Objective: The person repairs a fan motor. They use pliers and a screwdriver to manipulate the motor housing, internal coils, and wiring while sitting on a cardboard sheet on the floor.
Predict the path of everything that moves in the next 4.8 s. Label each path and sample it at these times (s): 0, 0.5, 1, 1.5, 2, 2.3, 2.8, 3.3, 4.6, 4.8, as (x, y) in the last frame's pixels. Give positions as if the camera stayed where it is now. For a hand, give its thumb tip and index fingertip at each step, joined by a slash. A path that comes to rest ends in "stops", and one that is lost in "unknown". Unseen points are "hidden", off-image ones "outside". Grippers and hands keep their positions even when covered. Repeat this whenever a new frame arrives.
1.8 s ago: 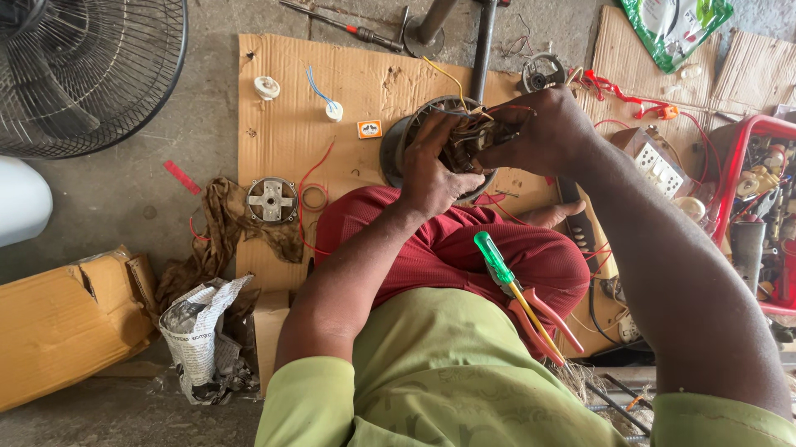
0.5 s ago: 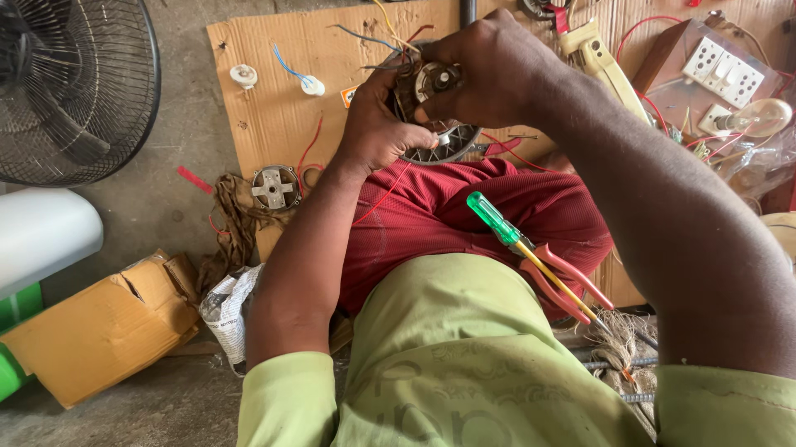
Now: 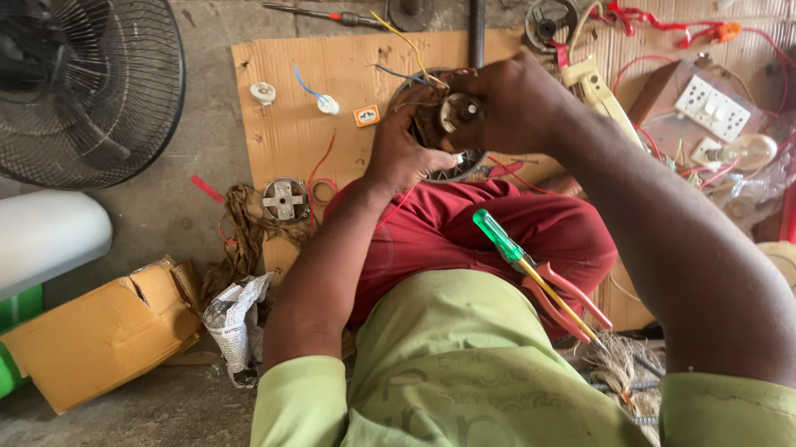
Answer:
motor stator with copper coils and coloured leads: (440, 120) (440, 129) (440, 130) (443, 128) (440, 124) (443, 129) (442, 132) (454, 129) (328, 168) (331, 190)
motor rotor with steel shaft: (461, 113) (459, 123) (458, 124) (463, 122) (461, 119) (462, 124) (456, 125) (590, 103) (532, 125) (498, 126)
left hand: (453, 159)/(447, 97) (455, 161)/(439, 96) (453, 165)/(440, 99) (455, 167)/(440, 95) (454, 163)/(441, 96) (453, 166)/(444, 101) (464, 160)/(448, 104) (465, 158)/(442, 99) (360, 201)/(319, 146) (362, 220)/(327, 170)
right hand: (455, 143)/(446, 88) (467, 149)/(453, 111) (467, 148)/(451, 114) (468, 150)/(457, 112) (465, 144)/(454, 106) (470, 143)/(464, 115) (445, 147)/(460, 113) (576, 134)/(598, 85) (521, 147)/(535, 101) (486, 144)/(493, 102)

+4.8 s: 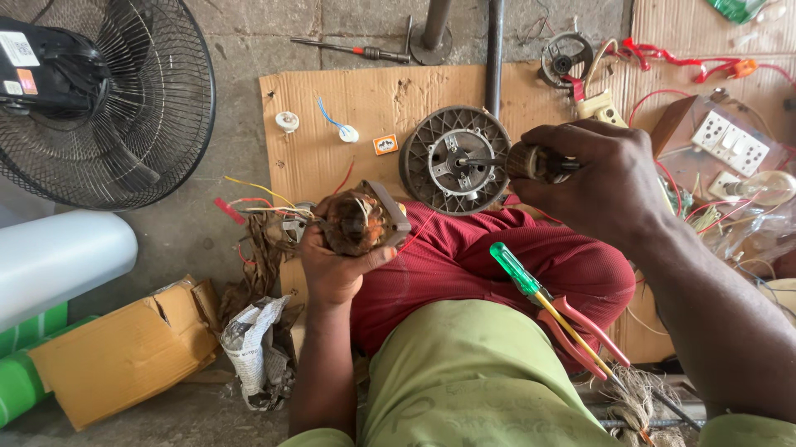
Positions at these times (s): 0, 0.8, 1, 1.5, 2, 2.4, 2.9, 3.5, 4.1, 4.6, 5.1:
motor stator with copper coils and coloured leads: (361, 220) (358, 235) (363, 235) (465, 200) (477, 168) (479, 163) (481, 164) (476, 162) (478, 161) (472, 155) (473, 154)
motor rotor with steel shaft: (531, 163) (465, 166) (465, 166) hidden hidden hidden hidden hidden hidden hidden hidden
left hand: (391, 250)/(357, 199) (389, 267)/(355, 214) (394, 269)/(360, 212) (496, 227)/(448, 157) (510, 182)/(473, 122) (508, 180)/(476, 120) (507, 174)/(480, 119) (503, 185)/(469, 119) (497, 191)/(446, 109) (485, 175)/(468, 125) (487, 176)/(462, 126)
right hand: (518, 181)/(527, 139) (466, 180)/(465, 165) (464, 190)/(457, 150) (520, 233)/(515, 149) (498, 202)/(494, 121) (498, 191)/(497, 108) (502, 188)/(496, 109) (493, 191)/(491, 110) (489, 181)/(483, 110) (487, 178)/(485, 103) (482, 176)/(482, 101)

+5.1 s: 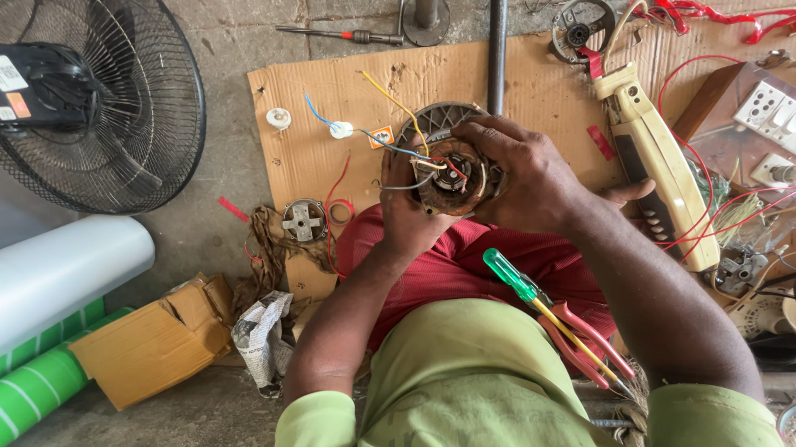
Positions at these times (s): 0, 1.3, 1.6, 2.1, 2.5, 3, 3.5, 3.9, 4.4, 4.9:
motor stator with copper coils and coloured leads: (450, 178) (456, 181) (451, 183) (456, 177) (451, 184) (457, 177) (445, 187) (449, 172) (621, 215) (557, 239)
motor rotor with steel shaft: hidden hidden hidden hidden hidden hidden hidden hidden (463, 189) (421, 200)
silver motor end cover: hidden hidden hidden hidden hidden hidden hidden hidden (516, 197) (472, 200)
long thin red wire: hidden hidden hidden hidden hidden hidden hidden (378, 267) (358, 316) (358, 316)
left hand: (472, 193)/(439, 146) (471, 206)/(435, 150) (470, 205)/(416, 141) (465, 205)/(423, 138) (470, 203)/(403, 131) (462, 204)/(402, 133) (429, 207)/(395, 146) (441, 206)/(439, 176) (491, 256)/(498, 230) (503, 229)/(490, 168)
right hand: (458, 204)/(453, 126) (472, 209)/(446, 133) (472, 218)/(451, 139) (468, 212)/(450, 136) (472, 216)/(450, 145) (477, 219)/(459, 141) (446, 237)/(453, 131) (426, 206)/(468, 131) (616, 259)/(602, 162) (559, 277)/(564, 155)

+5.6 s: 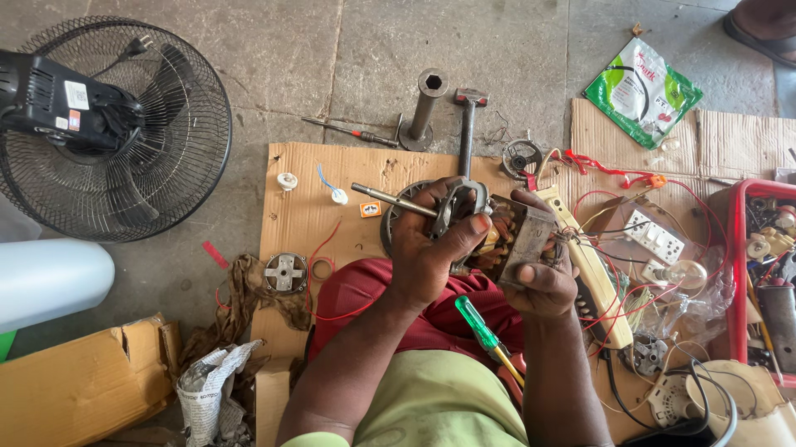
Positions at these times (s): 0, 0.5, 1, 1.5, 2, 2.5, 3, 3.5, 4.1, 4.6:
motor stator with copper coils and coloured leads: (522, 245) (519, 241) (508, 241) (501, 240) (502, 243) (494, 235) (524, 224) (512, 233) (490, 220) (473, 224)
motor rotor with steel shaft: (423, 210) (423, 211) (416, 217) (424, 215) (422, 219) (420, 213) (434, 191) (421, 216) (401, 209) (493, 219)
silver motor end cover: (458, 214) (458, 215) (459, 226) (467, 230) (467, 223) (463, 221) (488, 213) (476, 229) (455, 211) (433, 220)
left hand: (477, 222)/(469, 188) (482, 228)/(471, 188) (463, 223)/(461, 189) (467, 209)/(476, 199) (480, 229)/(469, 198) (456, 207)/(467, 194) (462, 220)/(449, 177) (529, 296)/(481, 196) (461, 212)/(445, 171) (448, 207)/(450, 186)
right hand: (525, 271)/(516, 194) (522, 266)/(511, 191) (505, 269)/(503, 190) (490, 274)/(508, 191) (496, 280)/(503, 192) (483, 283)/(506, 190) (520, 241)/(506, 199) (511, 262)/(512, 187) (493, 270)/(498, 179) (512, 233)/(485, 176)

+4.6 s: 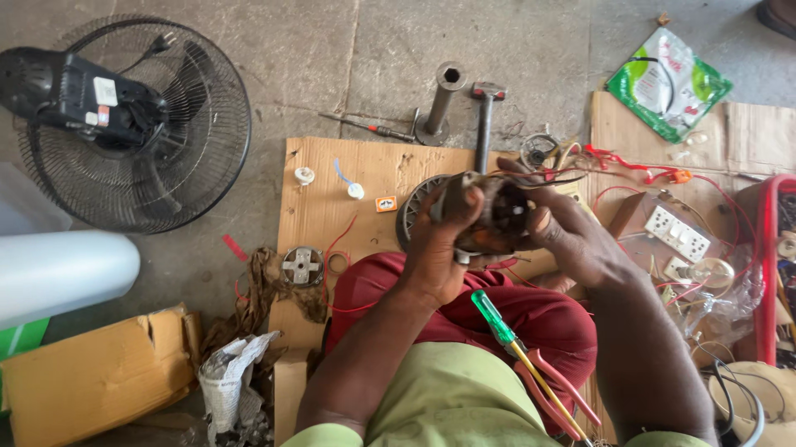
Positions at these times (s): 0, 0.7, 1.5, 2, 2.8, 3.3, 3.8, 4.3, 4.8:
motor stator with copper coils and coloured leads: (494, 216) (463, 233) (413, 251) (455, 245) (429, 247) (413, 255) (398, 257) (371, 269) (377, 263)
motor rotor with steel shaft: (515, 211) (495, 219) (474, 227) (460, 247) (465, 250) (468, 252) (462, 260) (455, 277) (455, 267)
silver motor end cover: (453, 211) (455, 224) (458, 238) (460, 240) (463, 243) (443, 259) (431, 260) (407, 270) (411, 264)
red-handled pliers: (546, 384) (546, 384) (546, 384) (546, 384) (546, 384) (546, 384) (545, 380) (547, 360) (642, 270)
left hand: (469, 198)/(471, 178) (410, 211)/(489, 198) (385, 218)/(448, 209) (438, 213)/(471, 217) (414, 250)/(435, 236) (355, 224)/(401, 231) (344, 226)/(417, 217) (389, 226)/(434, 234) (356, 224)/(425, 226)
right hand: (535, 224)/(507, 167) (512, 277)/(491, 205) (468, 297)/(488, 223) (486, 262)/(457, 236) (440, 275)/(446, 235) (579, 368)/(584, 365) (566, 402)/(552, 378) (584, 403)/(564, 364) (639, 341)/(625, 313)

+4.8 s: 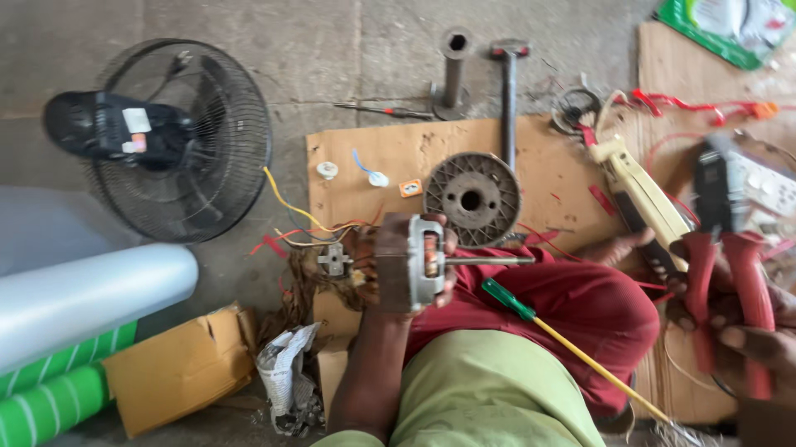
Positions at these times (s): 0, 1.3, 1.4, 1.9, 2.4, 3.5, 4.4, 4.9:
motor stator with copper coils and coloured leads: (391, 262) (392, 245) (385, 242) (382, 230) (377, 243) (450, 209) (460, 213) (473, 205)
motor rotor with steel shaft: (475, 261) (487, 229) (450, 230) (477, 206) (452, 230) (446, 206) (457, 210) (469, 207)
silver motor end cover: (427, 261) (427, 240) (421, 235) (413, 220) (412, 238) (469, 222) (472, 232) hidden
red-handled pliers: (724, 248) (470, 260) (491, 247) (462, 265) (507, 255) (597, 365) (580, 358) (580, 358)
long thin red wire: (545, 233) (545, 233) (545, 233) (545, 233) (545, 233) (545, 233) (594, 275) (578, 230)
left hand: (368, 223)/(437, 220) (332, 225)/(374, 192) (328, 223)/(407, 193) (333, 214)/(385, 191) (369, 215)/(420, 191) (424, 181)/(444, 187) (453, 182)/(452, 194) (460, 185)/(467, 188)
right hand: (719, 335)/(703, 300) (485, 321)/(473, 234) (490, 317)/(489, 217) (496, 276)/(463, 256) (539, 278)/(496, 252) (619, 391)/(611, 377) (650, 300)/(656, 290) (549, 267)/(554, 240)

